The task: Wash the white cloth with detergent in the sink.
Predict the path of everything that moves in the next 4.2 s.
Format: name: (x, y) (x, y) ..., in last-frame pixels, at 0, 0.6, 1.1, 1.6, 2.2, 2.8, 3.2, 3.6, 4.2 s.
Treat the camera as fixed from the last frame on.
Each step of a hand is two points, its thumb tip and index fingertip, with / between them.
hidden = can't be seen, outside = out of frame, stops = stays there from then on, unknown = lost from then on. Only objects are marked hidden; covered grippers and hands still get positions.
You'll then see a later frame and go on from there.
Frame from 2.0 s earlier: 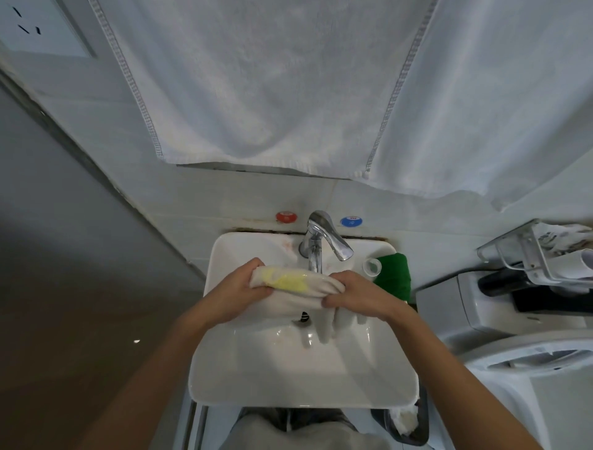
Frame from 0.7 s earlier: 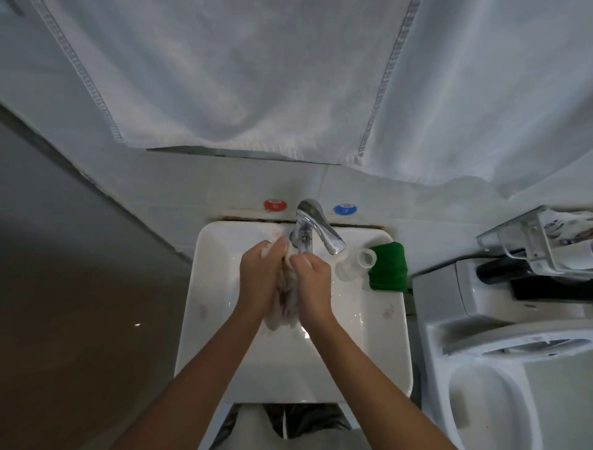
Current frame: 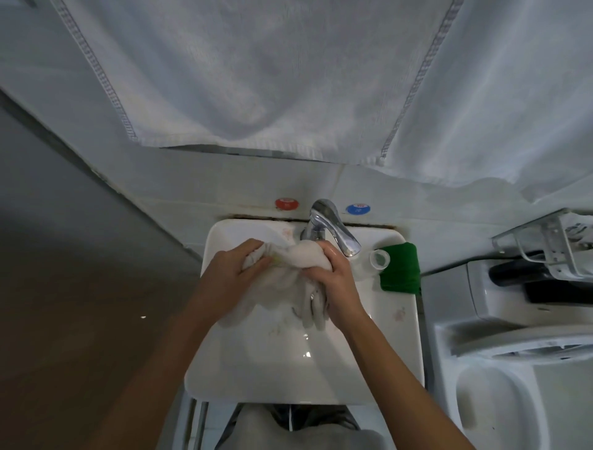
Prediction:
white cloth: (289, 271) (283, 274) (282, 271) (284, 252) (284, 262) (276, 279) (299, 284) (318, 331) (307, 293)
left hand: (269, 254)/(275, 253) (270, 276)/(265, 258) (278, 245)/(283, 255) (269, 240)/(272, 265) (277, 255)/(279, 278) (268, 255)/(269, 280) (290, 267)/(293, 291) (309, 264)/(307, 284) (293, 268)/(301, 288)
right hand: (300, 265)/(300, 247) (299, 254)/(308, 252) (284, 234)/(286, 247) (282, 251)/(275, 259) (287, 254)/(282, 261) (280, 266)/(279, 277) (301, 272)/(299, 282) (325, 285)/(332, 298) (303, 287)/(311, 298)

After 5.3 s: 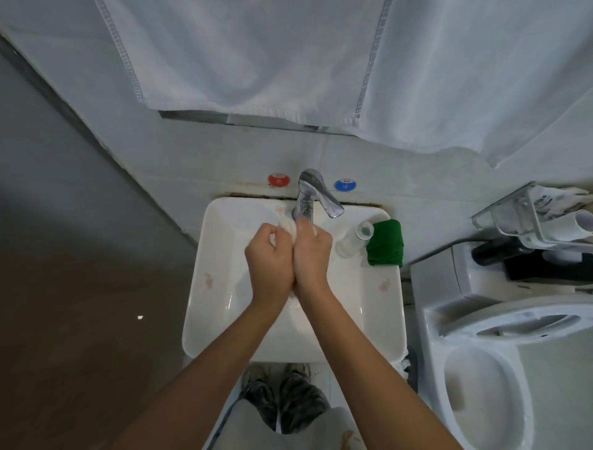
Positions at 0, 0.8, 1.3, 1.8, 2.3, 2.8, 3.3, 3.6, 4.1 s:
white cloth: (290, 234) (291, 236) (287, 244) (285, 255) (282, 250) (283, 253) (290, 247) (287, 233) (293, 242)
left hand: (280, 228)/(288, 244) (280, 223)/(289, 240) (278, 230)/(273, 232) (256, 254)/(248, 245) (265, 248)/(261, 243) (269, 250)/(257, 249) (275, 252)/(265, 245) (284, 239)/(267, 220) (281, 211)/(287, 236)
right hand: (295, 221)/(289, 236) (290, 220)/(280, 231) (296, 237)/(309, 246) (306, 258)/(319, 257) (301, 245)/(325, 246) (294, 253)/(318, 243) (297, 240)/(308, 229) (290, 220)/(299, 220) (296, 199)/(287, 212)

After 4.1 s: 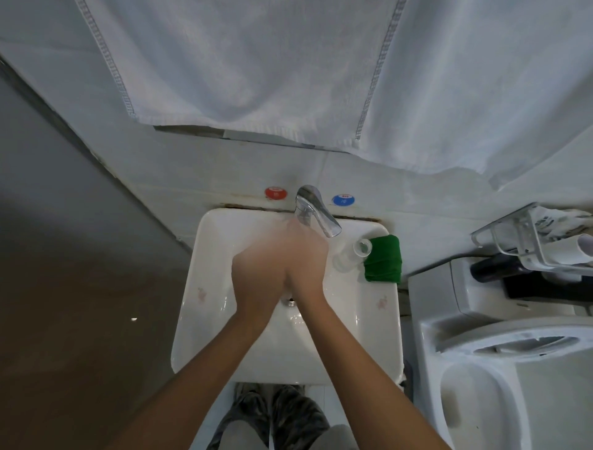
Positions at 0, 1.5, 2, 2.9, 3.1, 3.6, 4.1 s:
white cloth: (287, 264) (280, 264) (276, 272) (271, 264) (274, 268) (286, 263) (274, 286)
left hand: (276, 232)/(281, 258) (271, 241)/(279, 270) (267, 240)/(274, 270) (260, 227)/(269, 250) (262, 226)/(271, 251) (278, 242)/(281, 273) (263, 234)/(260, 261)
right hand: (292, 219)/(282, 232) (282, 232)/(275, 259) (279, 228)/(274, 256) (275, 231)/(264, 258) (280, 233)/(267, 250) (291, 226)/(282, 252) (278, 245)/(269, 270)

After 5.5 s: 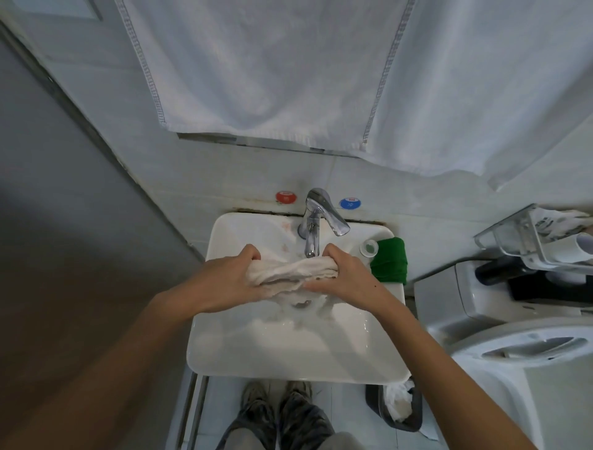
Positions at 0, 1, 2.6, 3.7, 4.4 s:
white cloth: (292, 276) (299, 254) (302, 246) (282, 250) (293, 250)
left hand: (273, 288)/(258, 265) (285, 254)/(277, 246) (290, 231)/(289, 253) (268, 221)/(268, 244) (278, 227)/(280, 252)
right hand: (304, 281)/(324, 271) (302, 255)/(308, 249) (307, 225)/(295, 232) (288, 233)/(289, 250) (301, 233)/(296, 241)

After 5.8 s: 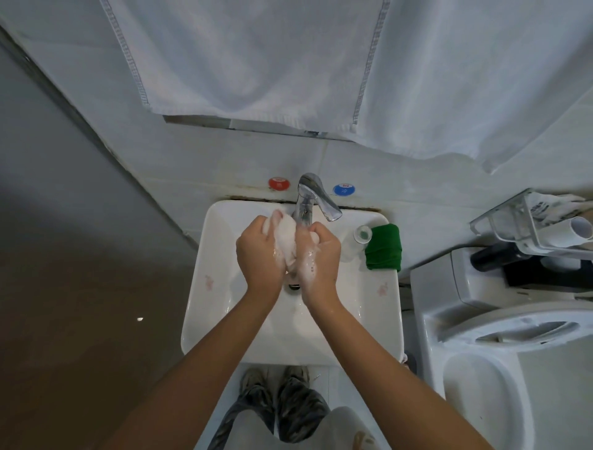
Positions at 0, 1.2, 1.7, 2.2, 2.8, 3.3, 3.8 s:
white cloth: (287, 241) (297, 250) (291, 254) (288, 259) (295, 248) (289, 239) (292, 238)
left hand: (275, 212)/(277, 236) (281, 234)/(282, 259) (273, 224)/(257, 244) (276, 238)/(269, 235) (272, 258)/(269, 243) (255, 228)/(270, 226) (288, 221)/(289, 235)
right hand: (299, 225)/(303, 243) (295, 233)/(302, 247) (293, 276)/(297, 235) (299, 261)/(303, 254) (320, 234)/(312, 238) (316, 230)/(309, 225) (301, 209)/(290, 224)

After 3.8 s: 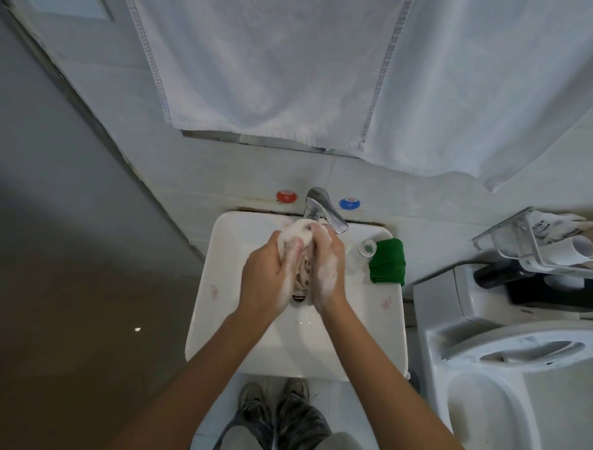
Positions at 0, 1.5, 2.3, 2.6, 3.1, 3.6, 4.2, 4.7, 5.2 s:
white cloth: (301, 249) (287, 252) (298, 250) (303, 249) (288, 261) (304, 249) (282, 264) (294, 271) (299, 272)
left hand: (298, 232)/(299, 245) (273, 215)/(279, 248) (290, 230)/(301, 255) (294, 231)/(305, 252) (275, 222)/(283, 252) (298, 230)/(304, 247) (265, 221)/(256, 253) (277, 244)/(284, 247) (295, 315)/(305, 247)
right hand: (310, 220)/(299, 235) (293, 235)/(283, 258) (301, 219)/(292, 238) (302, 220)/(295, 236) (291, 245)/(284, 267) (306, 228)/(302, 242) (286, 291)/(281, 234) (318, 241)/(315, 250) (327, 232)/(330, 258)

